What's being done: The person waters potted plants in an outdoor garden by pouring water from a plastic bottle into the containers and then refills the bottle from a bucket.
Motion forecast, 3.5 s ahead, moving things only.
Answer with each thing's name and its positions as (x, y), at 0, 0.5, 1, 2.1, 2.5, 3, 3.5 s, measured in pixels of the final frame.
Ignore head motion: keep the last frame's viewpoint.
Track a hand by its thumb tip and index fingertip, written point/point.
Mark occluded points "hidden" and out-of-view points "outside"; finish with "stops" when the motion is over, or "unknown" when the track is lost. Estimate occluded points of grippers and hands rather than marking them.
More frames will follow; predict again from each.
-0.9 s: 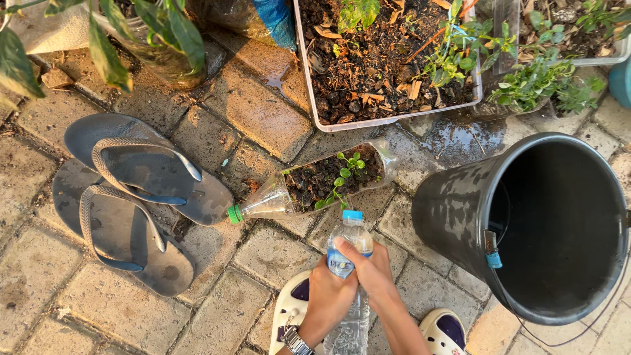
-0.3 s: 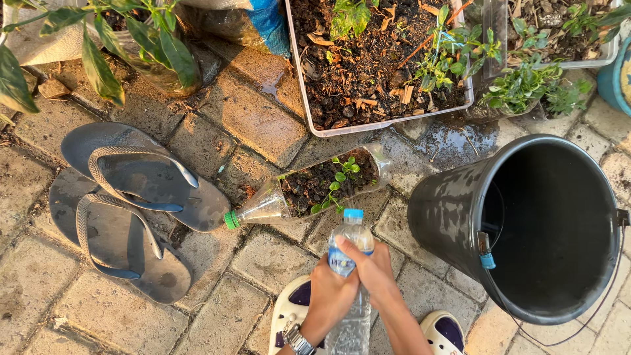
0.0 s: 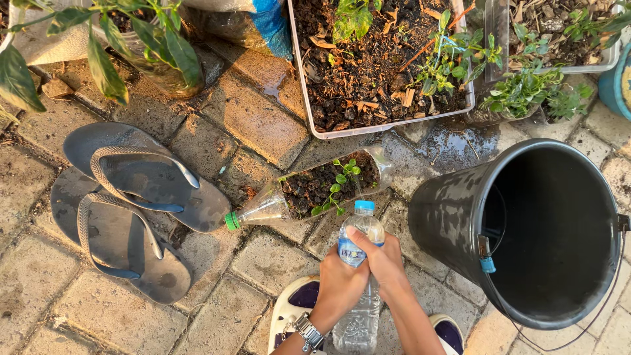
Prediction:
clear plastic water bottle with blue cap: (359, 278) (334, 282) (353, 271) (357, 285) (358, 269) (369, 266) (373, 267)
left hand: (367, 256)/(354, 255) (337, 262)/(331, 258) (358, 248)/(348, 247) (373, 296)/(351, 247) (374, 303)/(334, 263) (409, 295)/(409, 288) (401, 298)/(398, 289)
right hand: (352, 232)/(351, 235) (320, 238)/(322, 239) (345, 225)/(346, 227) (344, 236)/(339, 247) (335, 234)/(335, 235) (340, 229)/(343, 243) (349, 223)/(352, 235)

